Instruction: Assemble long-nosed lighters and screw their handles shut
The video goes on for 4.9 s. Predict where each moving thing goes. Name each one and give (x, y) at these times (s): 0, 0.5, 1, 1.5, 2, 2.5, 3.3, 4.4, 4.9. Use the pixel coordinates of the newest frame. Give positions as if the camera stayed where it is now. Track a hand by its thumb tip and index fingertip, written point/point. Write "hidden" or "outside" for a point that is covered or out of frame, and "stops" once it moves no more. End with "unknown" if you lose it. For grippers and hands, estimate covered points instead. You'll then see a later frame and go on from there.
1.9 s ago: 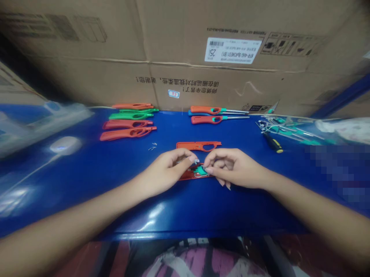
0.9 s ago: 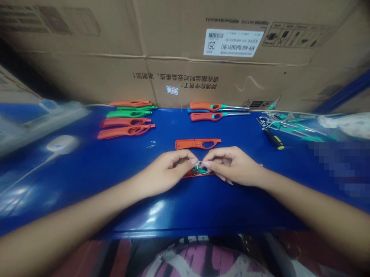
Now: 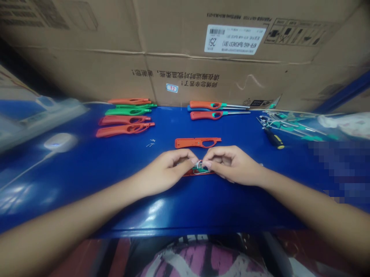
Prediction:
left hand: (199, 159)/(198, 170) (200, 160)/(198, 169) (200, 160)/(197, 170) (199, 161)/(195, 171) (199, 162)/(194, 172) (199, 163)/(195, 172) (198, 160)/(192, 173) (189, 166)/(186, 169) (187, 173)/(187, 173)
right hand: (203, 165)/(205, 168) (202, 166)/(204, 168) (203, 165)/(204, 168) (202, 166)/(203, 169) (201, 166)/(202, 170) (202, 168)/(202, 171) (202, 159)/(206, 161) (206, 171)/(204, 169) (207, 172)/(204, 174)

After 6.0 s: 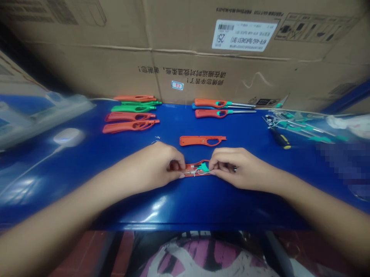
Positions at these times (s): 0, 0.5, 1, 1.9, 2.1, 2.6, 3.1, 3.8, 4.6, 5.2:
orange long-nosed lighter body with green trigger: (200, 170) (200, 169) (200, 169) (197, 168) (197, 168) (207, 167) stops
orange lighter handle cover half: (202, 141) (202, 141) (202, 141) (202, 141) (202, 141) (202, 141) (202, 141) (203, 141) (206, 151) (204, 161)
left hand: (182, 174)/(186, 174) (180, 173)/(184, 174) (183, 172)/(188, 172) (188, 170)/(192, 173) (188, 170)/(191, 172) (200, 170)/(205, 168) (198, 171)/(211, 168) (194, 167)/(202, 160) (194, 157)/(203, 143) (194, 169)/(196, 163)
right hand: (212, 172)/(213, 174) (215, 168)/(212, 170) (214, 168)/(214, 171) (213, 176)/(202, 169) (212, 181)/(201, 169) (214, 165)/(207, 163) (217, 162)/(209, 158) (223, 146)/(220, 147) (220, 149)/(219, 146) (217, 169)/(208, 157)

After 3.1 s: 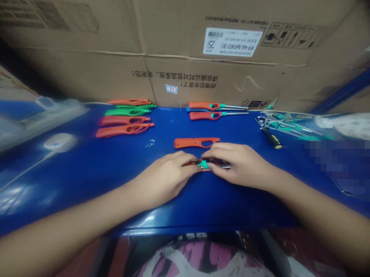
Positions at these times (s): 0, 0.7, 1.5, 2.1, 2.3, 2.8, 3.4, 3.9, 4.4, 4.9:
orange long-nosed lighter body with green trigger: (203, 167) (203, 165) (204, 166) (202, 168) (202, 168) (201, 168) (199, 160) (200, 154) (203, 152) (203, 157)
orange lighter handle cover half: (196, 143) (197, 143) (200, 153) (199, 163) (199, 163) (199, 163) (198, 157) (199, 152) (201, 150) (201, 155)
left hand: (192, 173)/(205, 170) (188, 170)/(196, 162) (188, 159)/(197, 145) (188, 171)/(191, 166) (186, 171)/(192, 164) (184, 171)/(189, 164) (188, 162)/(191, 155) (187, 157)/(190, 152) (187, 157)/(188, 152) (192, 162)/(192, 156)
right hand: (211, 163)/(203, 160) (217, 148)/(215, 148) (213, 151)/(213, 148) (211, 170)/(202, 159) (211, 170)/(203, 159) (210, 170)/(204, 160) (212, 161)/(209, 159) (214, 157)/(213, 152) (217, 152)/(221, 151) (210, 161)/(215, 158)

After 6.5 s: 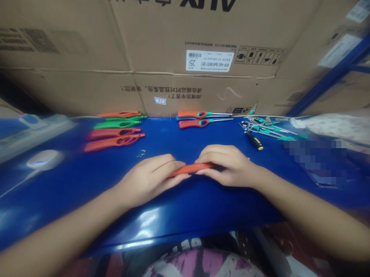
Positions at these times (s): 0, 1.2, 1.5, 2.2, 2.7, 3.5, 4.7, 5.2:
orange long-nosed lighter body with green trigger: (192, 169) (189, 153) (183, 146) (188, 158) (186, 157) (188, 169) (195, 168) (196, 169)
orange lighter handle cover half: (191, 167) (187, 152) (180, 146) (185, 157) (183, 156) (186, 168) (192, 167) (194, 168)
left hand: (184, 178)/(184, 167) (178, 163)/(182, 153) (176, 156)/(178, 149) (181, 167)/(184, 158) (184, 166)/(185, 158) (183, 178)/(189, 170) (187, 174)/(191, 160) (186, 175)/(188, 165)
right hand: (201, 173)/(199, 168) (205, 156)/(201, 141) (220, 135)/(214, 127) (206, 154)/(201, 151) (207, 156)/(202, 151) (208, 163)/(203, 163) (203, 173)/(208, 168) (202, 181)/(208, 169)

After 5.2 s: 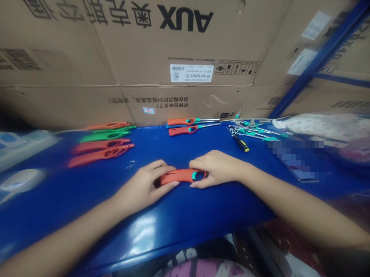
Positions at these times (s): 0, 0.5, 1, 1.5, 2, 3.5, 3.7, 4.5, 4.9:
orange long-nosed lighter body with green trigger: (186, 176) (187, 175) (189, 175) (186, 177) (185, 179) (182, 184) (182, 181) stops
orange lighter handle cover half: (184, 175) (184, 175) (186, 175) (183, 177) (182, 179) (180, 184) (180, 181) stops
black and yellow screwdriver: (240, 143) (240, 143) (239, 138) (238, 134) (187, 138) (91, 171) (91, 165) (92, 164) (150, 138)
small silver screw: hidden hidden hidden hidden hidden hidden hidden (100, 170) (135, 154)
left hand: (176, 183)/(178, 173) (174, 180)/(179, 173) (174, 181)/(177, 176) (171, 185)/(178, 174) (172, 187)/(178, 178) (170, 191)/(178, 179) (171, 190)/(178, 180) (171, 190)/(179, 181) (171, 190)/(179, 178)
right hand: (193, 188)/(198, 175) (192, 187)/(200, 173) (212, 145)/(219, 141) (237, 137)/(232, 128) (196, 142)/(192, 134) (120, 163)/(125, 164) (121, 156)/(127, 157) (123, 153)/(128, 155) (166, 133)/(170, 125)

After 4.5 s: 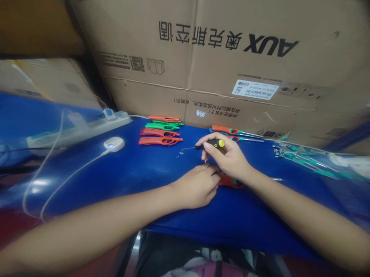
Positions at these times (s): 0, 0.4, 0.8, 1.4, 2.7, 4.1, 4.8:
orange long-nosed lighter body with green trigger: (230, 182) (232, 181) (231, 180) (235, 180) (237, 179) (234, 178) (237, 183)
orange lighter handle cover half: (227, 182) (229, 180) (229, 179) (232, 179) (235, 178) (232, 177) (235, 183)
black and yellow screwdriver: (212, 145) (242, 137) (255, 147) (253, 151) (256, 151) (281, 163) (280, 152)
small silver screw: (182, 151) (203, 146) (229, 163) (226, 172) (229, 174) (242, 191) (249, 184)
left hand: (219, 187)/(224, 181) (219, 186)/(225, 178) (221, 182)/(224, 168) (228, 174)/(226, 171) (230, 178)/(228, 178) (234, 196)/(233, 198) (226, 191)/(229, 181)
right hand: (204, 143)/(200, 145) (239, 136)/(241, 130) (259, 138)/(258, 140) (256, 141)/(254, 144) (261, 141)/(261, 145) (263, 177)/(272, 144) (265, 163)/(281, 132)

